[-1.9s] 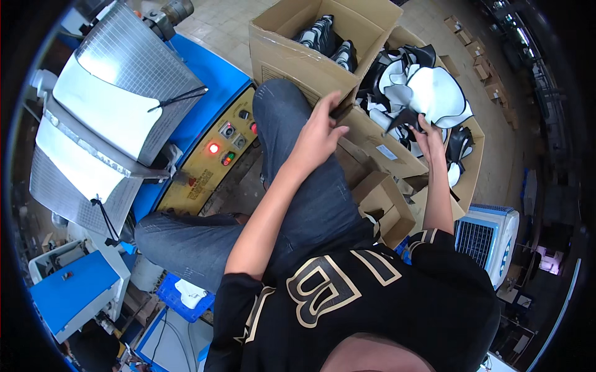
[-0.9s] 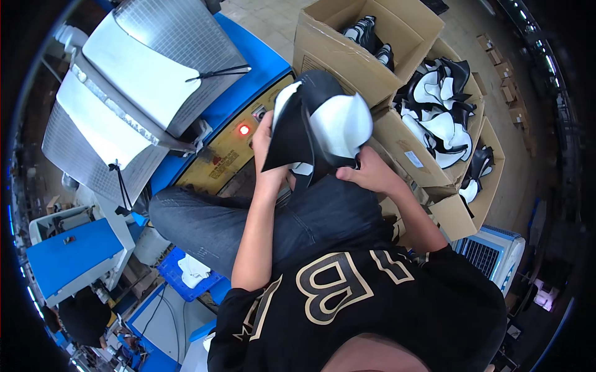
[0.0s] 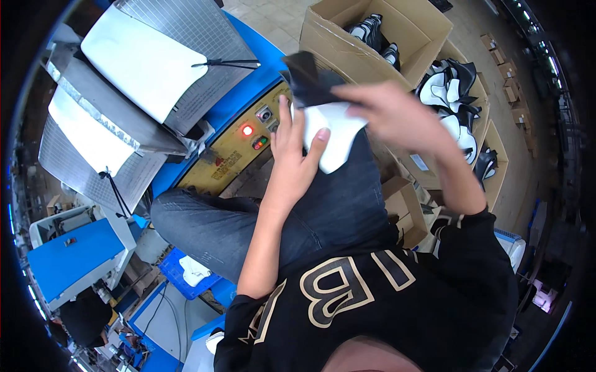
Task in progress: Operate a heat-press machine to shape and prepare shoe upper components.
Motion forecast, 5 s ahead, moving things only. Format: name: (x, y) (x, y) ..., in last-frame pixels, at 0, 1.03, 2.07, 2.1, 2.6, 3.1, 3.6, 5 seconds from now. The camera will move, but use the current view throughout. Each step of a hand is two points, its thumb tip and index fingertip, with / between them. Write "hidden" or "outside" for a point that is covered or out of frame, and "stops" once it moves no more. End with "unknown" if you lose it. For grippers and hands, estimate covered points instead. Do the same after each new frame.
black shoe upper with white lining: (312, 84) (396, 56) hidden hidden hidden hidden hidden hidden
white-lined curved shoe upper: hidden hidden hidden hidden (82, 28) (445, 130) hidden hidden
black and white shoe vamp piece: hidden hidden (115, 199) (112, 199) (140, 253) (163, 244) (265, 197) (101, 91)
left hand: (325, 134)/(302, 104) (305, 139)/(300, 129) (117, 204)/(118, 209) (116, 204)/(117, 208) (128, 283)/(129, 285) (146, 257)/(141, 263) (299, 249)/(299, 236) (97, 103)/(74, 88)
right hand: (347, 114)/(339, 92) (403, 50)/(400, 48) (126, 32)/(131, 24) (102, 35)/(111, 24) outside/(124, 2) (440, 142)/(449, 145) (268, 178)/(260, 163) (127, 83)/(94, 61)

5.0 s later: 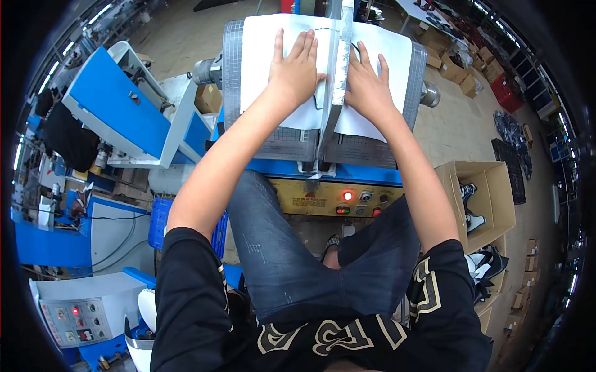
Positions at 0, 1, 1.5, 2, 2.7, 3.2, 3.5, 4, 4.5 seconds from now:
black and white shoe vamp piece: (324, 70) (325, 40) (330, 32) (330, 32) (329, 32) (326, 29) (323, 24) hidden hidden
left hand: (313, 71)/(314, 39) (313, 61)/(321, 16) (316, 54)/(316, 35) (313, 51)/(314, 33) (308, 45)/(306, 28) (320, 46)/(323, 21) (312, 37)/(315, 19) (270, 234)/(266, 218) (272, 231)/(269, 215)
right hand: (339, 89)/(344, 49) (344, 64)/(351, 22) (344, 55)/(350, 26) (347, 52)/(351, 23) (343, 54)/(347, 25) (341, 52)/(347, 21) (345, 67)/(353, 30) (394, 238)/(405, 226) (387, 238)/(407, 222)

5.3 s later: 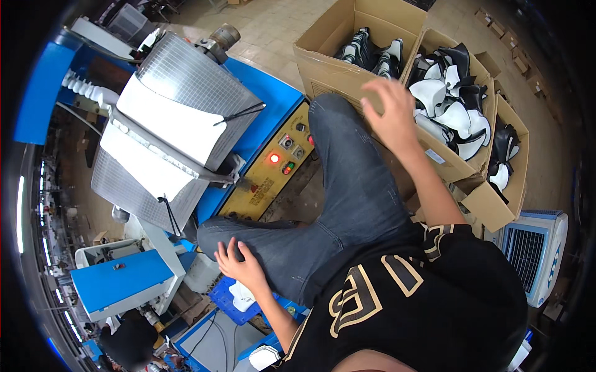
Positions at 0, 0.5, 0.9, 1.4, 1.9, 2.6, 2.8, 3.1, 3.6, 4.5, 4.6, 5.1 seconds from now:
white shoe upper with black edge: hidden hidden hidden hidden hidden hidden hidden hidden (431, 97) (476, 119) (469, 126) (468, 127)
left hand: (241, 245)/(232, 241) (367, 74)/(345, 89) (384, 139)/(382, 132) (368, 137)/(370, 136) (368, 136)/(369, 134) (367, 135)/(367, 132) (365, 133)/(367, 133) (365, 135)/(367, 134) (369, 137)/(370, 137) stops
right hand: (369, 102)/(370, 94) (382, 92)/(383, 84) (379, 26)/(374, 18) (382, 57)/(384, 54) (387, 53)/(389, 56) (379, 62)/(381, 60) (373, 53)/(377, 48) (372, 2)/outside (436, 99)/(446, 103) (472, 126)/(469, 126) (467, 130)/(461, 133) (467, 128)/(476, 126)

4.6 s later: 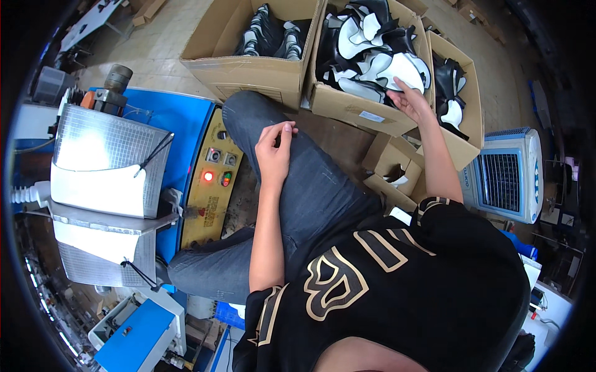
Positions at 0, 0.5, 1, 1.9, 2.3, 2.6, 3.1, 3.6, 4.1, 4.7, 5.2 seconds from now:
white shoe upper with black edge: (403, 73) (402, 73) (405, 60) (410, 34) (407, 68) (407, 68) hidden hidden hidden hidden hidden
white molded shoe upper: hidden hidden hidden (351, 39) (344, 47) (344, 45) (379, 58) (381, 62) (330, 77) (419, 29) (314, 88)
left hand: (289, 128)/(291, 125) (290, 127)/(291, 124) (289, 126)/(291, 123) (290, 127)/(293, 124) (289, 126)/(291, 124) (288, 127)/(290, 124) (288, 127)/(292, 125) (281, 122)/(290, 120) (324, 83)/(306, 76) (269, 176)/(273, 165) (153, 282)/(153, 288)
right hand: (401, 78)/(395, 83) (402, 75)/(411, 70) (383, 74)/(396, 48) (404, 27)/(400, 24) (352, 52)/(365, 52) (356, 48)/(366, 47) (395, 59)/(411, 53) (390, 64)/(407, 62) (343, 83)/(358, 65) (413, 33)/(428, 30) (220, 32)/(221, 13)

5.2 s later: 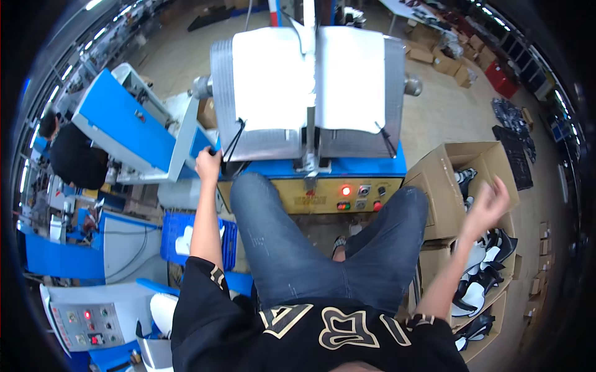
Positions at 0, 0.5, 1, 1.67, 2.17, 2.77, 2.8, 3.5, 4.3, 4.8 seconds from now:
black and white shoe vamp piece: hidden (320, 29) (552, 229) hidden hidden hidden hidden hidden hidden hidden
black and white shoe vamp piece: (223, 166) (225, 163) (204, 168) (332, 215) (312, 206) (299, 66) (300, 62) (305, 56) (316, 35) (313, 37)
left hand: (219, 151)/(210, 150) (218, 155)/(210, 151) (187, 166)/(184, 166) (316, 250)/(319, 249) (300, 183)/(296, 187) (296, 45)/(291, 43) (295, 38)/(291, 35) (297, 73)/(295, 32) (297, 56)/(293, 39) (292, 44)/(286, 32)
right hand: (487, 185)/(496, 180) (315, 23)/(330, 26) (533, 206)/(538, 209) (366, 198)/(327, 210) (323, 192)/(324, 188) (323, 69)/(323, 45) (322, 69)/(321, 42) (324, 73)/(319, 29) (318, 52)/(323, 30) (322, 46)/(324, 26)

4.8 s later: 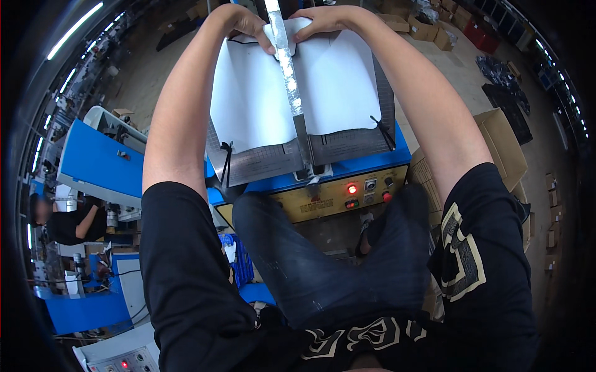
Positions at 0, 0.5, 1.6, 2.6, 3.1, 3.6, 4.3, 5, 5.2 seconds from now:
white molded shoe upper: (488, 240) (488, 240) (488, 240) (488, 240) (492, 243) (501, 220) (408, 220) (402, 206) (412, 199)
white molded shoe upper with black edge: hidden hidden hidden hidden hidden (488, 243) (480, 230) (487, 233) (465, 223)
left hand: (262, 47)/(252, 34) (263, 44)/(255, 38) (287, 181)/(281, 163) (308, 230)/(297, 223) (305, 231)/(297, 226) (426, 246)/(419, 218) (393, 206)/(396, 204) (383, 199)/(381, 197) (399, 209)/(393, 205)
right hand: (296, 43)/(294, 19) (296, 44)/(291, 29) (389, 191)/(385, 186) (446, 226)/(442, 224) (484, 254)/(492, 260) (507, 237)/(512, 236) (479, 243)/(485, 249) (488, 247)/(491, 244) (471, 243)/(476, 232)

